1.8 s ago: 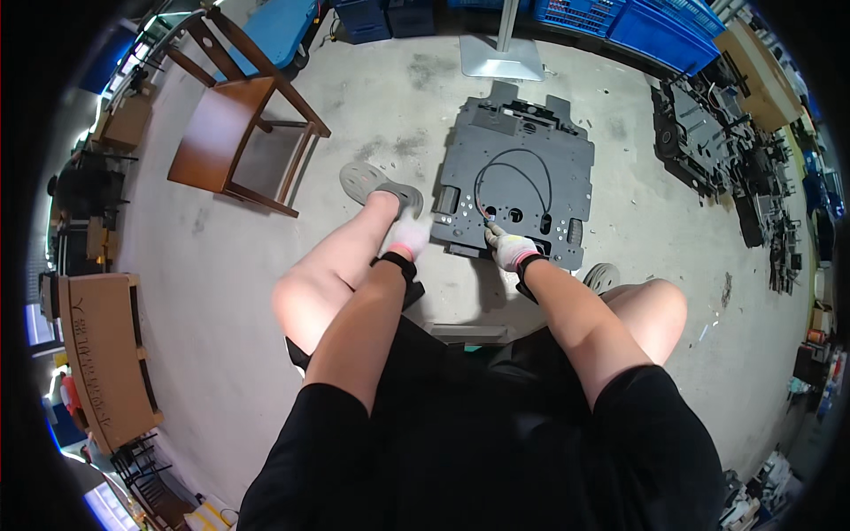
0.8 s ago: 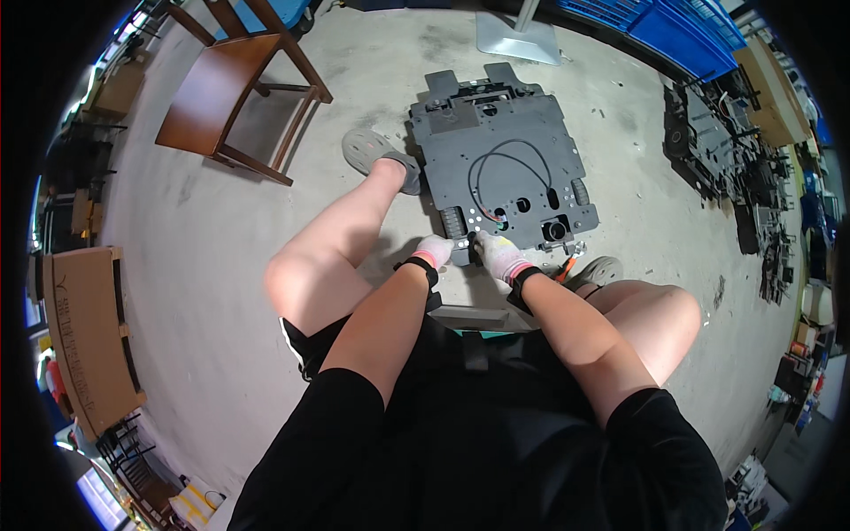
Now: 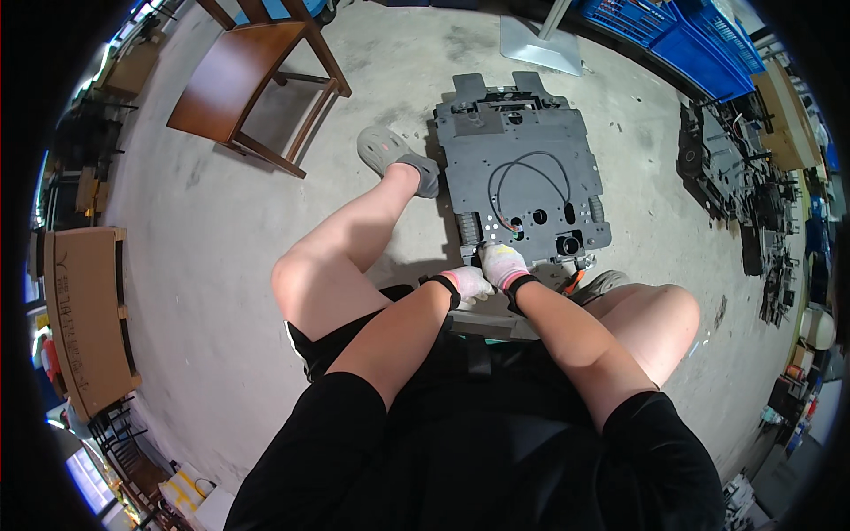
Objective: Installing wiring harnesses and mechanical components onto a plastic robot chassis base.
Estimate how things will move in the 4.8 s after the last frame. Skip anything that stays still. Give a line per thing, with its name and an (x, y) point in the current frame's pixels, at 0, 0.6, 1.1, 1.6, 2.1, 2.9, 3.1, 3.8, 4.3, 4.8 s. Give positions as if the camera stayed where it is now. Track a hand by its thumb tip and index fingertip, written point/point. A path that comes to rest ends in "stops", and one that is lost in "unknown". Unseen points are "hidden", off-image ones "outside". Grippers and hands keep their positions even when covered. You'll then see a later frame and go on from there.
left hand: (492, 295)/(493, 294) (460, 252)/(447, 252) (471, 259)/(468, 267) (500, 297)/(499, 298) (503, 293)/(500, 297) (489, 292)/(479, 292) (497, 294)/(488, 300) (477, 245)/(463, 262) (462, 239)/(453, 253) (466, 251)/(461, 259)
right hand: (483, 255)/(487, 257) (486, 252)/(487, 256) (486, 259)/(490, 264) (487, 258)/(494, 267) (487, 259)/(494, 267) (475, 253)/(484, 265) (480, 255)/(493, 264) (491, 264)/(505, 278) (501, 252)/(499, 249) (494, 255)/(495, 253)

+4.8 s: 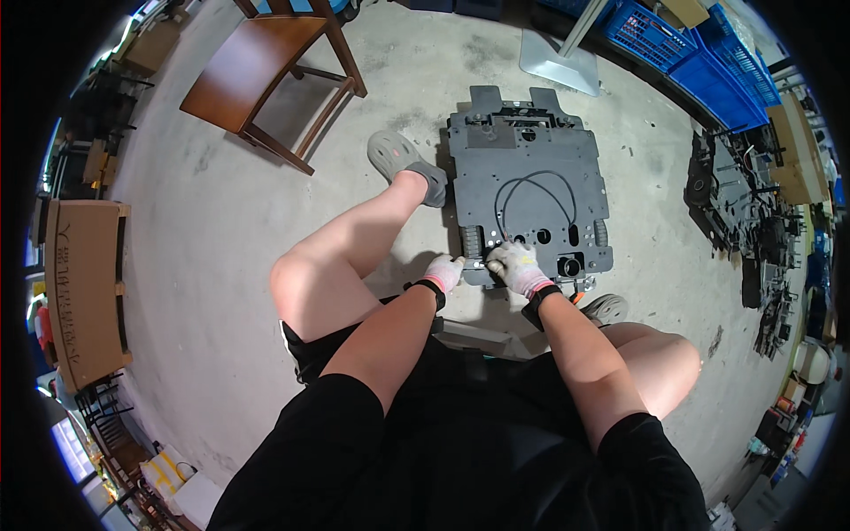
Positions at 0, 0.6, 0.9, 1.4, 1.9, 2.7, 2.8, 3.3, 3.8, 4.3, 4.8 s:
left hand: (463, 259)/(458, 267) (470, 273)/(464, 284) (478, 300)/(473, 301) (476, 296)/(469, 298) (452, 283)/(452, 281) (476, 297)/(466, 297) (479, 297)/(468, 300) (486, 296)/(485, 304) (456, 294)/(454, 293) (493, 307)/(495, 305) (491, 280)/(479, 282)
right hand: (490, 265)/(492, 263) (486, 264)/(492, 266) (477, 272)/(483, 275) (475, 269)/(482, 274) (471, 264)/(474, 275) (477, 265)/(481, 270) (476, 266)/(481, 270) (481, 269)/(487, 268) (470, 267)/(478, 271) (477, 268)/(483, 269) (485, 253)/(493, 255)

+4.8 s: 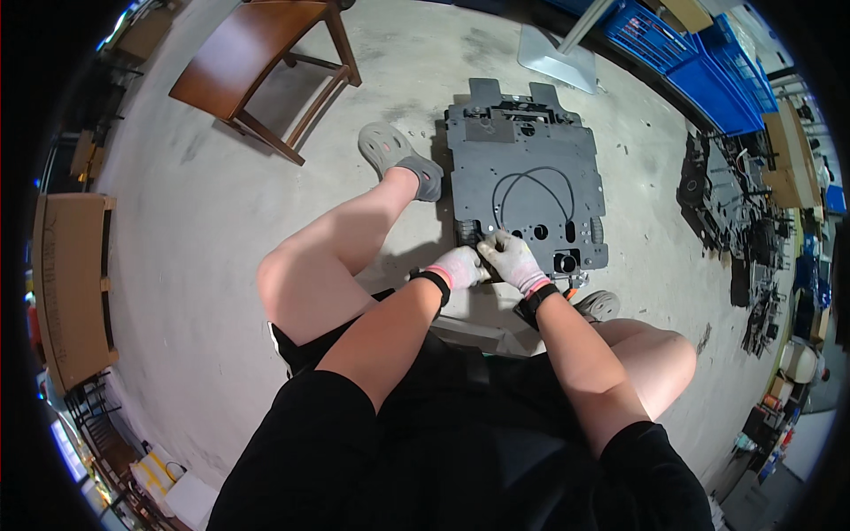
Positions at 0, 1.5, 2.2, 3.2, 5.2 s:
left hand: (486, 276)/(474, 277) (468, 255)/(468, 250) (463, 247)/(461, 245) (471, 269)/(463, 248) (462, 263)/(458, 249)
right hand: (482, 248)/(490, 250) (480, 242)/(492, 245) (467, 242)/(487, 258) (480, 249)/(473, 256) (477, 248)/(471, 255)

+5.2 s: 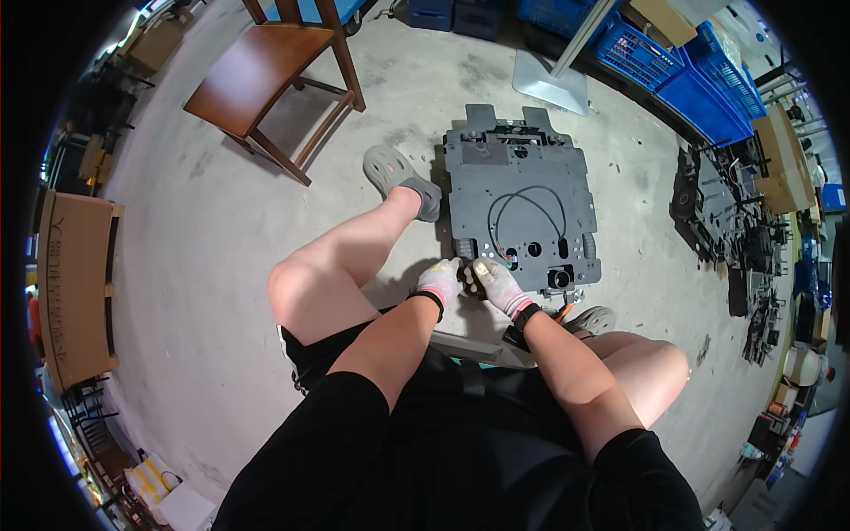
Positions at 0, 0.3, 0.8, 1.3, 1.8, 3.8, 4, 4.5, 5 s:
right hand: (473, 264)/(468, 272) (458, 277)/(463, 275) (476, 272)/(473, 272) (473, 273)/(476, 283) (478, 261)/(471, 270) (479, 263)/(478, 254) (478, 263)/(479, 251) (479, 264)/(479, 249) (478, 266)/(474, 266)

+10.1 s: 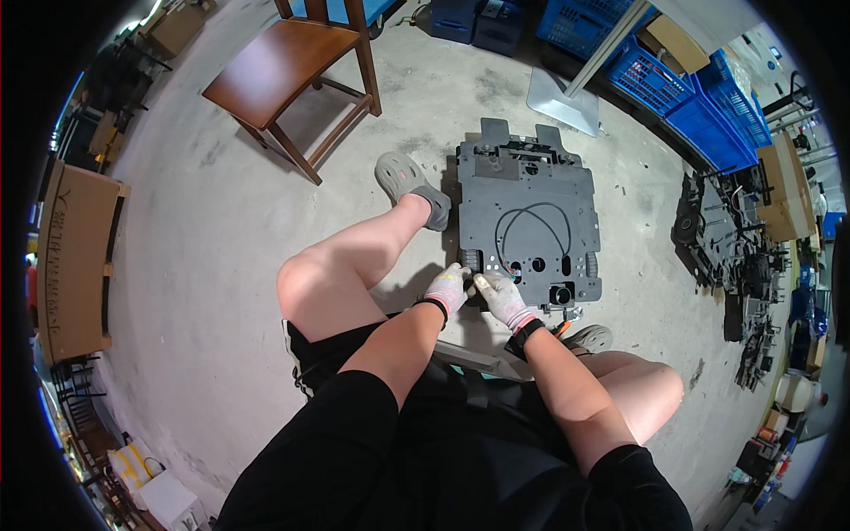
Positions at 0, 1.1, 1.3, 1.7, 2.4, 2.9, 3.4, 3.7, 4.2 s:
small black module with cable: (475, 293) (475, 293) (475, 293) (477, 293) (486, 272) (502, 251) (503, 258) (497, 254) (571, 237)
left hand: (467, 293)/(466, 278) (466, 293)/(467, 282) (469, 294)/(466, 279) (467, 293)/(463, 278) (479, 284)/(482, 268) (507, 255)/(501, 251) (494, 241)/(511, 247) (488, 242)/(503, 241) (523, 245)/(537, 246)
right hand: (479, 280)/(474, 283) (487, 270)/(484, 279) (486, 267)/(484, 277) (477, 280)/(476, 276) (510, 248)/(510, 240) (590, 240)/(577, 228) (531, 271)/(521, 255) (564, 251)/(558, 251) (561, 247)/(571, 249)

